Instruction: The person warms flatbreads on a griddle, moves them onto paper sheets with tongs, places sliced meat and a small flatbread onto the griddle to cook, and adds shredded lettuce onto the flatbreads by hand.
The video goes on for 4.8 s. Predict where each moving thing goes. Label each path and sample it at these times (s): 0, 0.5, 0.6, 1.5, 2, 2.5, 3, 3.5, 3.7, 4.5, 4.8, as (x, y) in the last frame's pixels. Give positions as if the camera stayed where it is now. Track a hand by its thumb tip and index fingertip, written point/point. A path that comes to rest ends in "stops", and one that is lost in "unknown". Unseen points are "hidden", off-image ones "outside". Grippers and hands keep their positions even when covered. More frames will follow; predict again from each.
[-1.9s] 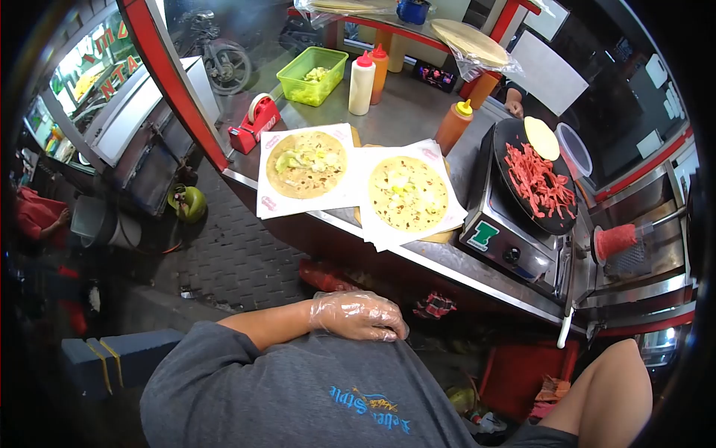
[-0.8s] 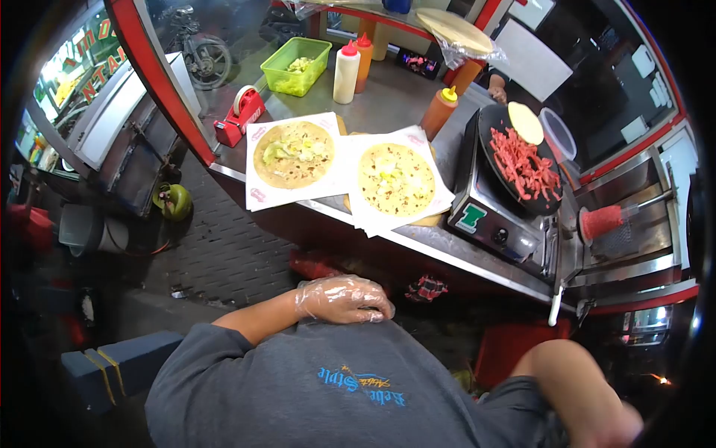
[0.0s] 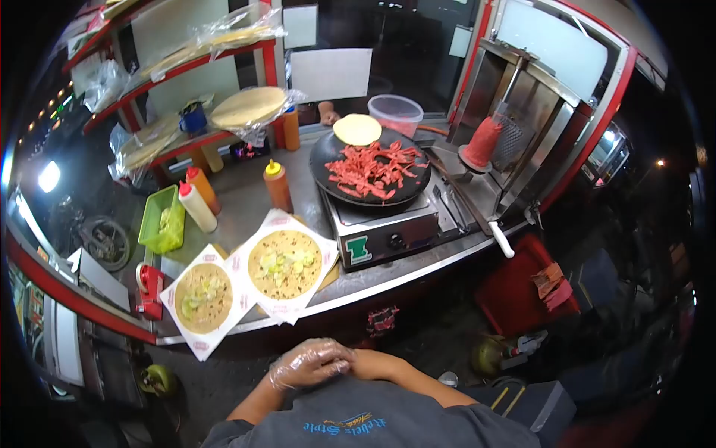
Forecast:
metal tongs: (450, 206) (450, 206) (451, 203) (396, 148) (431, 144) (413, 148) (352, 157) (388, 144) (388, 126) (401, 159) (397, 181)
pile of sliced red meat: (374, 170) (374, 170) (374, 170) (372, 170) (372, 170) (374, 162) (360, 176) (379, 166) (377, 166) (374, 169) (368, 168)
left hand: (347, 366)/(352, 360) (358, 357)/(362, 350) (367, 351)/(369, 343) (387, 303)/(385, 296) (350, 329)/(346, 323) (350, 331)/(347, 323) (362, 325)/(363, 316) (345, 349)/(343, 344) (355, 334)/(353, 327) (344, 343)/(342, 336) (323, 355)/(322, 348)
right hand: (337, 367)/(336, 364) (459, 228)/(463, 224) (458, 214)/(470, 208) (415, 144)/(417, 147) (436, 137)/(445, 147) (431, 159)/(433, 145) (379, 156)/(388, 169) (404, 139)/(415, 147) (403, 140)/(408, 140) (425, 162)/(422, 142) (412, 190)/(414, 176)

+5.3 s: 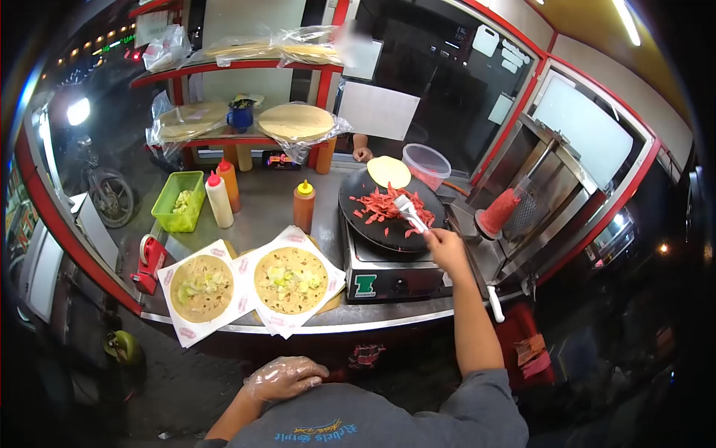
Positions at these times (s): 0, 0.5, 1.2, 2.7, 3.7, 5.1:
metal tongs: (413, 216) (404, 208) (437, 203) (438, 211) (458, 213) (379, 200)
left hand: (321, 382)/(325, 374) (321, 378)/(322, 370) (366, 352)/(363, 346) (337, 371)/(339, 365) (361, 360)/(360, 352) (353, 358)/(354, 350)
right hand: (421, 232)/(423, 236) (424, 208)/(429, 217) (455, 213)/(453, 198) (437, 225)/(443, 223) (457, 223)/(459, 221) (399, 206)/(401, 211)

